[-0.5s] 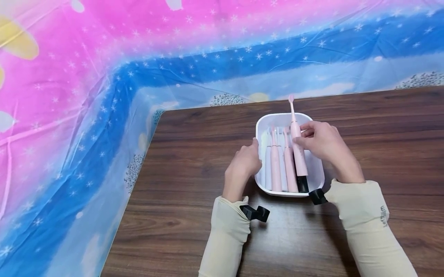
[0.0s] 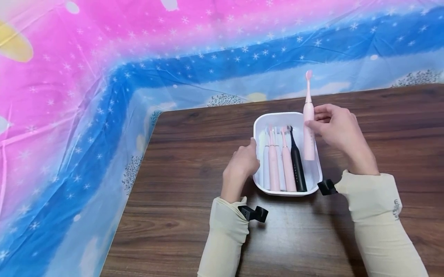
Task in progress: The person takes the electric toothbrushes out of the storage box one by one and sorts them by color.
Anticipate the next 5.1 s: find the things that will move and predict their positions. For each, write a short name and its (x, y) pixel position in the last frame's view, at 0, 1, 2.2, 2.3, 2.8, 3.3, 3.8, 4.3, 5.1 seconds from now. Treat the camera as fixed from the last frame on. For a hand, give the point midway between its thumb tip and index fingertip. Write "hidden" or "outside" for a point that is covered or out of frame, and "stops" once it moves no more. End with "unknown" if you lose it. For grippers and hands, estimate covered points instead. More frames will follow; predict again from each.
pink electric toothbrush: (309, 118) (340, 95) (340, 101) (340, 101) (337, 105) stops
right hand: (301, 118) (330, 98) (331, 104) (330, 104) (329, 107) (329, 111) (330, 111) (337, 110) (347, 106)

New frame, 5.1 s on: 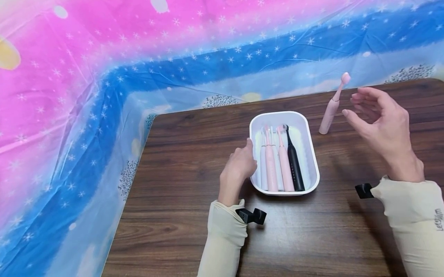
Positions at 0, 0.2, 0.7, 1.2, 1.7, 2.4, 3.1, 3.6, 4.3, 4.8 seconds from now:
right hand: (340, 104) (336, 104) (315, 108) (291, 114) (276, 119) (268, 129) (264, 143) (262, 146) (259, 157) (259, 156)

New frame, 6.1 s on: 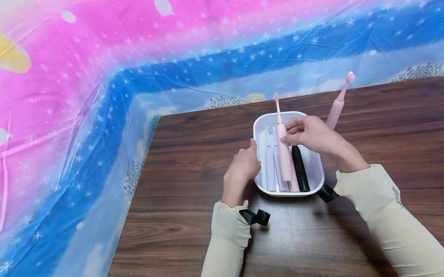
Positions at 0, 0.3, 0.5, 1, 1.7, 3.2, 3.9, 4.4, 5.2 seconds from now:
pink electric toothbrush: (282, 139) (291, 132) (300, 128) (325, 115) (347, 111) (367, 100) (360, 104) stops
right hand: (275, 135) (283, 129) (291, 126) (316, 115) (338, 112) (357, 102) (351, 105) (351, 107) (357, 108)

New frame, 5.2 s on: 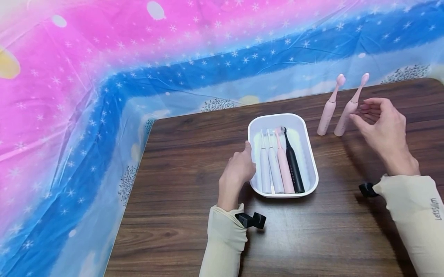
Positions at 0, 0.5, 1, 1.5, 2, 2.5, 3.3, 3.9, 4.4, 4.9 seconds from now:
right hand: (347, 109) (353, 107) (339, 112) (313, 122) (295, 131) (278, 141) (269, 157) (265, 162) stops

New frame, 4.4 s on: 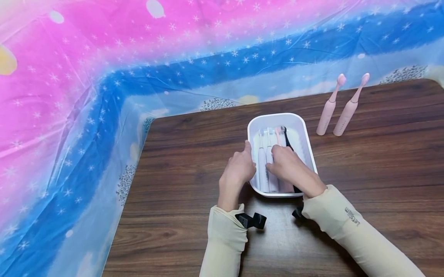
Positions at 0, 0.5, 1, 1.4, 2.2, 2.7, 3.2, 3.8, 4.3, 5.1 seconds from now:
white electric toothbrush: (271, 161) (270, 161) (270, 161) (270, 161) (267, 161) (269, 155) (274, 146) (285, 132) (297, 123) (320, 112)
right hand: (265, 162) (265, 159) (264, 156) (263, 157) (261, 158) (261, 151) (266, 143) (277, 133) (288, 124) (312, 114)

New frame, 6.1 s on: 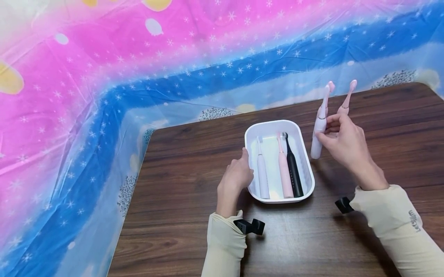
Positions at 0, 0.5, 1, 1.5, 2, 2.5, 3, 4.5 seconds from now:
right hand: (312, 127) (313, 129) (313, 131) (313, 133) (313, 134) (319, 138) (325, 148) (263, 168)

